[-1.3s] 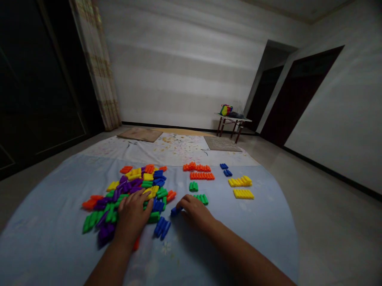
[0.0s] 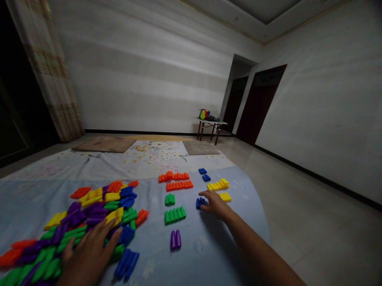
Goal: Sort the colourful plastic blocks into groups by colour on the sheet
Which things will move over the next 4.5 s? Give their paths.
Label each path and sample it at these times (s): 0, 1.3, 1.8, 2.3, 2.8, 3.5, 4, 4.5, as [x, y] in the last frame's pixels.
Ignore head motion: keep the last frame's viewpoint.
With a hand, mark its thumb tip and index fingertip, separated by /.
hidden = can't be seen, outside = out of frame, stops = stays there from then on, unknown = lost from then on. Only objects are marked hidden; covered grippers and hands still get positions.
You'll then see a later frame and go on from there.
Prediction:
blue plastic block: [201, 203] [200, 178] [202, 177] [206, 178] stops
blue plastic block: [127, 265] [127, 265] [127, 265] [127, 265] [127, 265] [145, 244] [139, 265] [140, 265]
right hand: [203, 207]/[199, 196] [201, 188]/[196, 185] [202, 185]/[197, 184] [198, 195]/[188, 188] [158, 227]/[148, 223] [144, 254]/[147, 240] [145, 277]/[137, 255] [143, 279]/[133, 261]

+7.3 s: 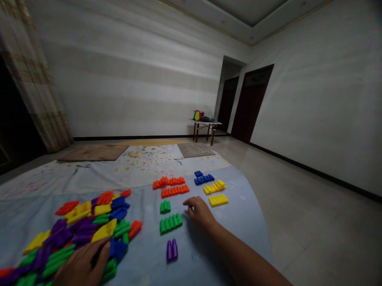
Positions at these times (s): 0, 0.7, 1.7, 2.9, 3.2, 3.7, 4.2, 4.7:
left hand: [110, 244]/[111, 241] [89, 248]/[88, 235] [124, 213]/[122, 206] [89, 252]/[89, 246] [104, 244]/[110, 235] [110, 237]/[110, 227] [76, 239]/[83, 234] [58, 257]/[68, 247]
right hand: [191, 209]/[184, 205] [193, 213]/[188, 211] [193, 214]/[188, 213] [192, 214]/[188, 215] [192, 214]/[188, 214] [192, 213]/[187, 214] [192, 214]/[187, 214] [167, 219]/[161, 216]

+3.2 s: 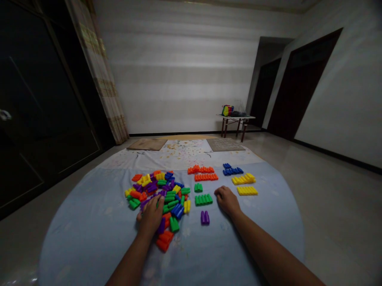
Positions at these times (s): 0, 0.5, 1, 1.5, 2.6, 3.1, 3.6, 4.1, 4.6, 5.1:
green three-peg block: hidden [181, 199] [181, 199] [181, 199] [223, 199] [218, 197] stops
green two-peg block: [186, 191] [186, 191] [186, 191] [186, 191] [186, 191] [186, 191] [186, 191] [187, 189] [225, 194] [223, 195]
left hand: [160, 200]/[162, 197] [163, 197]/[161, 192] [146, 193]/[148, 192] [139, 200]/[141, 198] [138, 202]/[141, 201] stops
right hand: [220, 195]/[216, 195] [219, 195]/[215, 195] [219, 196]/[215, 195] [200, 194]/[195, 190] [220, 203]/[221, 194] [223, 202]/[215, 191] [211, 192]/[206, 183] [189, 194]/[187, 186] [231, 196]/[223, 192] [228, 200]/[218, 191]

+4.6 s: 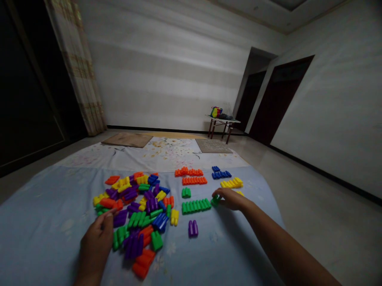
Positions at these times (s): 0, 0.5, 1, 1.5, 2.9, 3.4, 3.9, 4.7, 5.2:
yellow two-peg block: [174, 217] [174, 217] [174, 217] [175, 217] [201, 207] [248, 193] [246, 194] stops
blue plastic block: [161, 222] [161, 222] [161, 222] [161, 222] [161, 222] [161, 222] [161, 222] [161, 222] [186, 202]
right hand: [221, 202]/[213, 198] [218, 208]/[208, 198] [213, 212]/[205, 200] [177, 221]/[174, 209] [205, 215]/[198, 203] [251, 195]/[245, 188] [250, 197]/[243, 188] [161, 236]/[158, 216] [189, 211]/[182, 195]

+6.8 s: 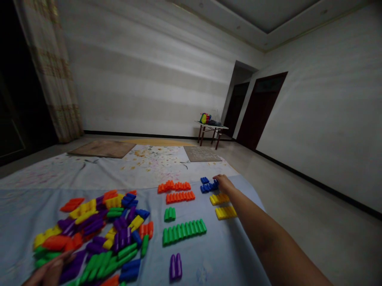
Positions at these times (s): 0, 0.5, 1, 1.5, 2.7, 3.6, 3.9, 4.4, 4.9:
purple three-peg block: outside outside outside outside [187, 243] [194, 259] [190, 260] [187, 262] [187, 262]
right hand: [222, 186]/[212, 179] [225, 186]/[217, 179] [222, 186]/[217, 182] [168, 220]/[162, 215] [192, 248]/[181, 235] [201, 277]/[189, 249] [197, 277]/[184, 252] outside/[175, 255] outside/[177, 253]

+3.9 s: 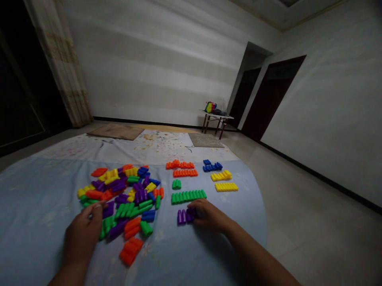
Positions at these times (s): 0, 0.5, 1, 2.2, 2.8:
purple three-peg block: [192, 214] [189, 215] [189, 216] [183, 238] [183, 238]
right hand: [196, 224]/[187, 208] [186, 230]/[180, 210] [189, 228]/[182, 209] [187, 250]/[180, 228] [181, 219]/[178, 212]

